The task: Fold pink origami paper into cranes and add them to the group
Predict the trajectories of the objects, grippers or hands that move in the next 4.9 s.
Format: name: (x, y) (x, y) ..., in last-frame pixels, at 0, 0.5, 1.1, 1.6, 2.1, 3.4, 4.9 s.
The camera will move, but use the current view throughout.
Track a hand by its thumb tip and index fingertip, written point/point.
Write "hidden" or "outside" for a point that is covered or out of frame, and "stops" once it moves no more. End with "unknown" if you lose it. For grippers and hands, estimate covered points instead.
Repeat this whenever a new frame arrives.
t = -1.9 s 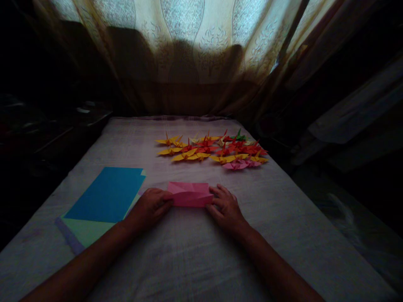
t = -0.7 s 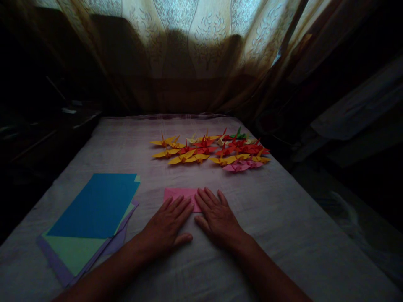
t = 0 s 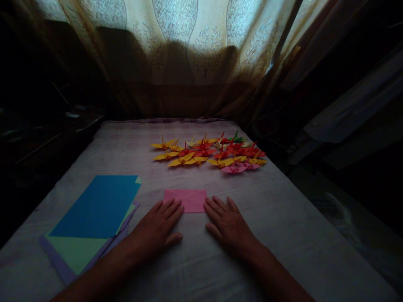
pink origami paper: (185, 200) (186, 199) (180, 213) (179, 206) (179, 203) (179, 204) (187, 216)
left hand: (180, 235)/(185, 209) (176, 210)/(182, 210) (167, 224)/(172, 226) (167, 212)/(169, 196) (168, 211)/(174, 204) (169, 215)/(171, 198) (181, 236)/(184, 217)
right hand: (206, 223)/(201, 206) (203, 207)/(198, 209) (196, 220)/(189, 208) (189, 210)/(187, 212) (187, 205)/(188, 209) (192, 209)/(196, 202) (205, 222)/(199, 223)

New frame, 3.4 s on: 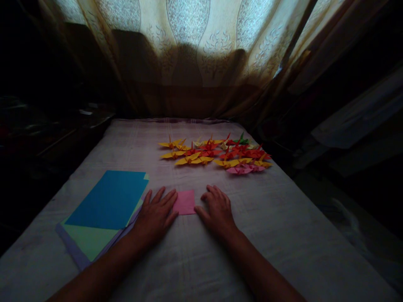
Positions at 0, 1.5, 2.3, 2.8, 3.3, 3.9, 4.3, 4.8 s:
pink origami paper: (185, 202) (194, 213) (191, 207) (190, 204) (187, 191) (184, 176) stops
left hand: (176, 212)/(178, 195) (188, 232)/(191, 214) (175, 206)/(171, 191) (176, 205)/(174, 191) (147, 156)/(141, 149) (149, 145)/(141, 139) (146, 145)/(142, 141) (151, 133)/(148, 132)
right hand: (198, 208)/(202, 201) (211, 220)/(206, 220) (207, 226)/(198, 222) (205, 225)/(197, 220) (204, 204)/(197, 198) (200, 189)/(193, 183) stops

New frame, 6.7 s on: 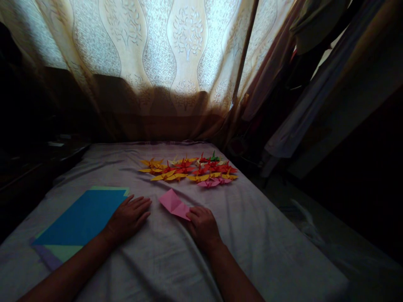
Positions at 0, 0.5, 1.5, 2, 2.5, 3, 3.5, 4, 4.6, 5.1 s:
pink origami paper: (175, 205) (185, 200) (195, 207) (198, 205) (188, 194) (191, 195) (166, 219) stops
stack of colored paper sheets: (83, 222) (89, 222) (78, 226) (79, 226) (73, 232) stops
left hand: (148, 215)/(153, 205) (79, 243)/(72, 222) (76, 252)/(64, 230) (68, 255)/(61, 231) (117, 239)/(121, 218) (91, 266)/(109, 240) (166, 243)/(171, 235) (166, 236)/(168, 233) (165, 235)/(169, 229) (125, 251)/(134, 237)
right hand: (188, 221)/(185, 217) (195, 214)/(191, 209) (200, 219)/(196, 214) (203, 220)/(198, 214) (197, 208)/(192, 204) (205, 213)/(198, 207) (181, 233)/(176, 230) (181, 225)/(180, 229) (181, 216)/(180, 213) (182, 215)/(181, 213)

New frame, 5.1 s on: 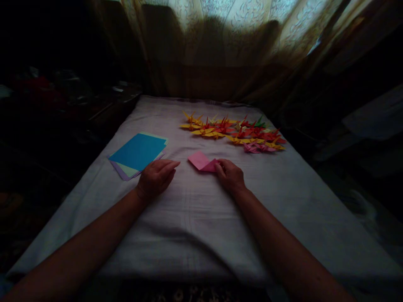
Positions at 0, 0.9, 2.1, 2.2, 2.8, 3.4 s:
left hand: (174, 172)/(181, 165) (201, 174)/(202, 174) (200, 173)/(206, 172) (199, 173)/(206, 172) (199, 175)/(206, 173) (200, 187)/(205, 173)
right hand: (216, 164)/(215, 163) (214, 176)/(210, 175) (211, 165)/(212, 162) (210, 166)/(212, 161) (223, 173)/(226, 165) (251, 144)/(256, 139)

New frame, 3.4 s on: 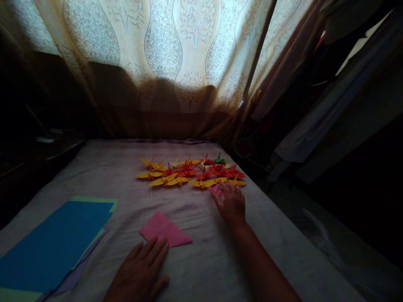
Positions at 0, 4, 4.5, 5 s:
pink paper crane: (217, 191) (252, 190) (245, 188) (248, 188)
right hand: (217, 192)/(220, 185) (254, 188)/(254, 188) (250, 188)/(250, 186) (251, 191)/(254, 187)

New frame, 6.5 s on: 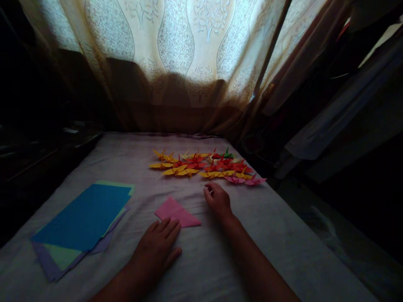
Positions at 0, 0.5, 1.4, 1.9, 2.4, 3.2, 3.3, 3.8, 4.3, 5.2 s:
pink origami paper: (176, 214) (174, 212) (172, 215) (171, 212) (176, 206) (177, 220) (174, 223) (171, 228) (168, 227) (167, 226)
left hand: (177, 246)/(181, 226) (178, 247)/(181, 226) (163, 242)/(167, 232) (152, 225)/(158, 211) (155, 223)/(159, 210) (158, 223)/(165, 218) (158, 223)/(165, 218) (158, 246)/(167, 238) (160, 257)/(169, 245) (161, 254)/(169, 244)
right hand: (206, 189)/(204, 187) (193, 216)/(195, 220) (189, 223)/(189, 224) (185, 223)/(189, 222) (189, 212)/(188, 218) (183, 228)/(185, 214) (184, 228)/(183, 218) (178, 248)/(174, 249) (184, 231)/(182, 232) (179, 223)/(177, 217)

